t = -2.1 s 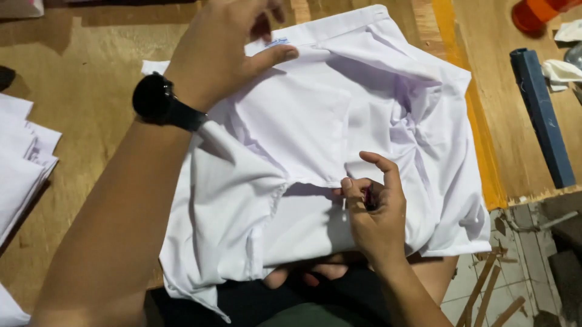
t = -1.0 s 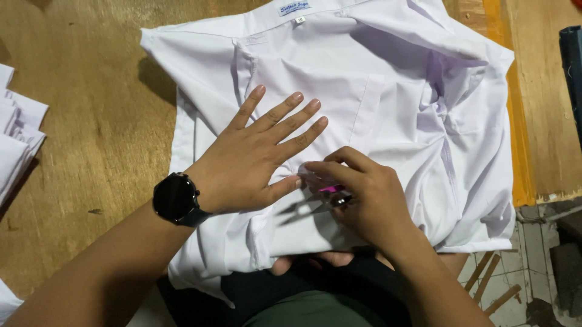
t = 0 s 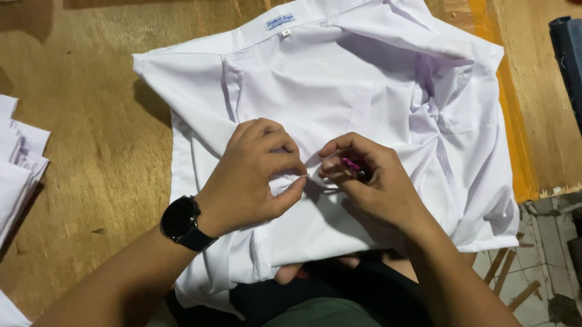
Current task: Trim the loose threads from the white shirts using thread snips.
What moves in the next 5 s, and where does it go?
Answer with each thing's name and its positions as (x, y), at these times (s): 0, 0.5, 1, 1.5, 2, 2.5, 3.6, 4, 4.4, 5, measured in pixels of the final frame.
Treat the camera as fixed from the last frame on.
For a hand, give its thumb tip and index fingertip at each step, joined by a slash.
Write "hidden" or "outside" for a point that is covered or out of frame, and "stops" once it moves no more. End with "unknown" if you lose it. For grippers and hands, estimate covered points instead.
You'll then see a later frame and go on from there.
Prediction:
pink and black thread snips: (355, 169) (337, 195) (329, 215) (353, 184) (337, 183) (328, 184) (336, 182) (331, 174) (329, 175) (341, 191)
left hand: (306, 181)/(304, 179) (305, 178)/(305, 180) (304, 176)/(299, 180) (301, 174)/(300, 176) (300, 174)/(298, 177) (299, 173)/(297, 175) (300, 161)/(299, 169) (297, 160)/(298, 165) (297, 158)/(299, 164) (303, 171)/(301, 175)
right hand: (342, 179)/(323, 158) (325, 188)/(330, 177) (340, 192)/(307, 179) (352, 195)/(339, 162) (328, 191)/(333, 176) (321, 189)/(326, 177) (324, 189)/(328, 174) (316, 181)/(319, 169) (314, 178)/(316, 171) (334, 189)/(308, 170)

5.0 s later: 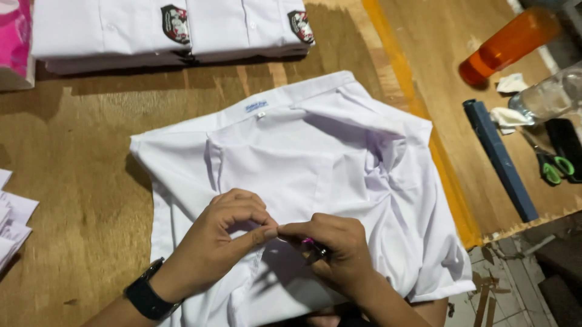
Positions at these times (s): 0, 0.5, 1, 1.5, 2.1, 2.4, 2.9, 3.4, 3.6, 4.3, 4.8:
pink and black thread snips: (313, 248) (480, 321) outside (324, 231) (327, 226) (330, 233) (348, 209) (337, 225) (337, 230) (329, 233) (386, 214)
left hand: (277, 231)/(276, 235) (287, 257)/(286, 226) (286, 253)/(279, 243) (302, 237)/(301, 226) (307, 242)/(309, 226) (310, 232)/(312, 226) (312, 228)/(308, 226) (305, 220)/(301, 222) (306, 218)/(299, 222) (307, 218)/(299, 222) (302, 220)/(301, 229)
right hand: (307, 246)/(282, 230) outside/(469, 323) outside (321, 236)/(310, 222) (323, 234)/(319, 223) (321, 240)/(315, 227) (353, 218)/(334, 204) (325, 225)/(327, 214) (325, 224)/(325, 216) (319, 230)/(319, 221) (391, 216)/(370, 207)

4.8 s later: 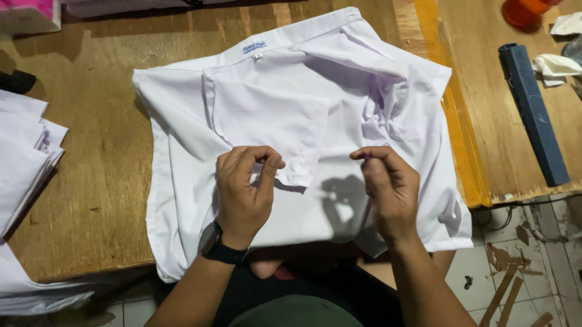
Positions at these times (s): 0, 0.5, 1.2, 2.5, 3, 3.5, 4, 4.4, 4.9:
white short-sleeved shirt: (305, 145) (305, 168) (305, 168) (305, 168) (297, 156) (297, 145) (293, 145) (293, 147) (299, 150)
pink and black thread snips: (367, 159) outside (489, 324) (542, 307) (374, 261) (293, 174) (285, 194) (272, 191) (262, 136)
left hand: (278, 157)/(281, 167) outside/(455, 326) outside/(314, 307) (255, 277)/(252, 276) (238, 214)/(232, 190) (232, 257)/(215, 201) (196, 205)/(173, 174) (208, 173)/(201, 183) (233, 172)/(211, 131)
right hand: (371, 160)/(354, 153) (527, 309)/(510, 318) (481, 313)/(481, 314) (518, 282)/(515, 288) (342, 246)/(350, 230) (296, 174)/(281, 167) (286, 201)/(263, 173) (265, 192)/(256, 177) (248, 141)/(254, 145)

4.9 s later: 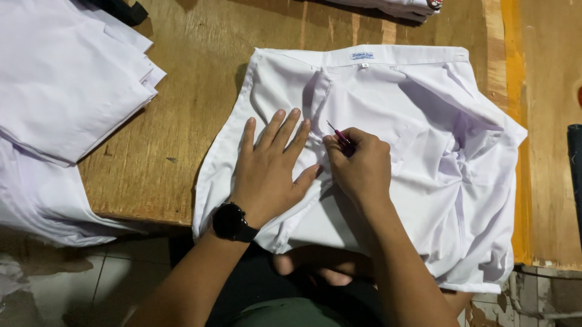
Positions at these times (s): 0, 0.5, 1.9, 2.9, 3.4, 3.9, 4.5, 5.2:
white short-sleeved shirt: (368, 163) (366, 163) (345, 161) (348, 157) (353, 156) (358, 158) (352, 156) (356, 153)
pink and black thread snips: (344, 141) (355, 142) (383, 160) (336, 203) (337, 204) (354, 196) (345, 191) (350, 189)
left hand: (317, 167)/(306, 122) (308, 154)/(304, 148) (292, 188)/(300, 169) (275, 217)/(277, 195) (270, 231)/(264, 248) (288, 212)/(286, 209) (361, 279)/(354, 280) unknown
right hand: (330, 142)/(332, 146) (344, 136)/(343, 144) (374, 155)/(396, 104) (328, 199)/(332, 178) (336, 205)/(333, 183) (348, 204)/(355, 179) (349, 201)/(352, 183) (350, 191)/(354, 178)

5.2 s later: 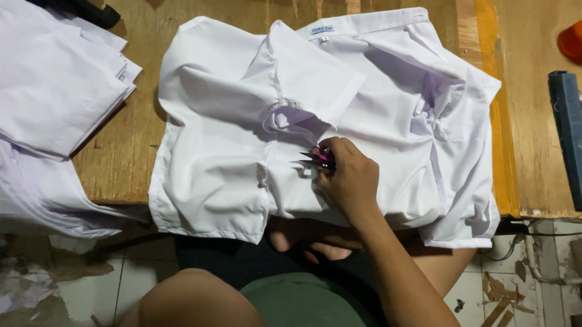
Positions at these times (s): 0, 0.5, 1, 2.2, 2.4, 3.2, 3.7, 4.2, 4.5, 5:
white short-sleeved shirt: (329, 127) (335, 129) (340, 128) (336, 124) (338, 126) (332, 125) (331, 123) (331, 127) (331, 127) (309, 123)
pink and black thread snips: (321, 160) (323, 161) (323, 159) (353, 100) (360, 149) (325, 176) (318, 202) (322, 202) (320, 199) (309, 177)
right hand: (322, 161)/(323, 148) (323, 165)/(323, 149) (319, 161)/(324, 148) (352, 101)/(357, 88) (340, 158)/(342, 128) (315, 179)/(313, 167) (301, 203)/(300, 182) (324, 209)/(301, 186) (313, 202)/(300, 185) (305, 179)/(307, 160)

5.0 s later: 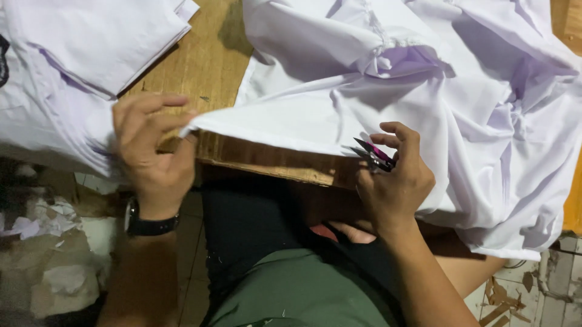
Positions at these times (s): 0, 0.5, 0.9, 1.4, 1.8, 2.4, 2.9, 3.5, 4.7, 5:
white short-sleeved shirt: (400, 95) (399, 106) (398, 108) (402, 102) (396, 104) (401, 89) (404, 51) (403, 68) (404, 77) (410, 70)
pink and black thread snips: (377, 156) (363, 207) (362, 209) (428, 213) (489, 223) (492, 174) (487, 109) (481, 177) (416, 220) (491, 234)
left hand: (191, 117)/(194, 117) (280, 193)/(295, 165) (284, 179)/(271, 152) (288, 157)/(295, 162) (244, 146)/(267, 146) (275, 120)/(317, 100) (237, 62)/(268, 17) (318, 114)/(344, 94) (391, 177)/(401, 153) (387, 164)/(405, 119)
right hand: (370, 157)/(381, 137) (337, 219)/(361, 179) (345, 225)/(362, 180) (418, 210)/(426, 181) (482, 253)/(488, 190) (501, 208)/(504, 133) (491, 142)/(484, 60) (472, 206)/(505, 149) (419, 217)/(418, 191) (479, 230)/(494, 198)

